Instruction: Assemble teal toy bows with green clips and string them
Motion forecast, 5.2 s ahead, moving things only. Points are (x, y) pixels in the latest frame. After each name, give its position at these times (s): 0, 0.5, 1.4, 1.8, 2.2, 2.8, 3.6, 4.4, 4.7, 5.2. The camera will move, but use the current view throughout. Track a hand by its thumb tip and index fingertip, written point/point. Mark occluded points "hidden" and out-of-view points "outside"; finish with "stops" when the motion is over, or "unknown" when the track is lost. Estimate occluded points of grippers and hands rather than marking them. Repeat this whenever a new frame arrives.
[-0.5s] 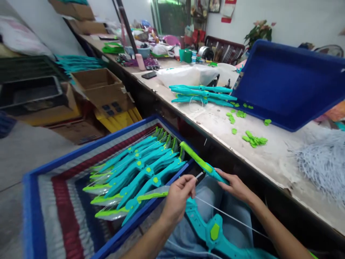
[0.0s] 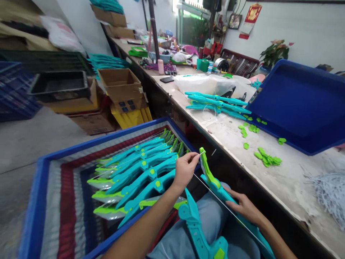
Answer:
teal toy bow with green tips: (235, 204) (236, 205) (232, 214) (229, 208) (212, 191) (244, 227) (250, 238) (241, 228) stops
teal toy bow with green tips: (218, 252) (218, 252) (218, 252) (218, 252) (218, 252) (218, 252) (218, 252) (218, 252) (211, 258) outside
white bow string: (232, 213) (232, 213) (219, 222) (206, 212) (216, 222) (236, 244) outside (191, 208) (180, 197) (180, 197)
left hand: (200, 155)/(201, 157) (199, 154)/(200, 157) (200, 167)/(198, 165) (195, 169)/(193, 170) (194, 156)/(199, 161) (193, 160)/(191, 162) (197, 162)/(195, 163) (159, 230)/(157, 241) (176, 255)/outside (160, 206)/(160, 204)
right hand: (225, 202)/(220, 186) (224, 201)/(219, 187) (203, 164)/(199, 161) (197, 164)/(201, 169) (198, 153)/(199, 155) (193, 160)/(190, 157) (197, 160)/(194, 163) (172, 192)/(166, 190) (169, 210)/(165, 197) (173, 211)/(176, 201)

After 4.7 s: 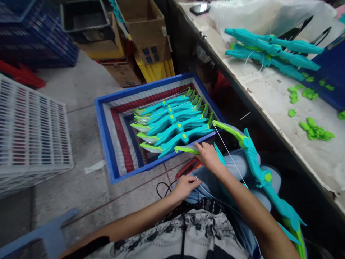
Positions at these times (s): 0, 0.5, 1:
teal toy bow with green tips: (229, 190) (231, 196) (229, 197)
white bow string: (226, 206) (207, 202) (207, 199)
left hand: (204, 181)/(201, 184) (200, 144)/(197, 144) (205, 134)/(200, 137)
right hand: (196, 154)/(194, 144) (205, 153)/(206, 148) (205, 153)/(206, 148)

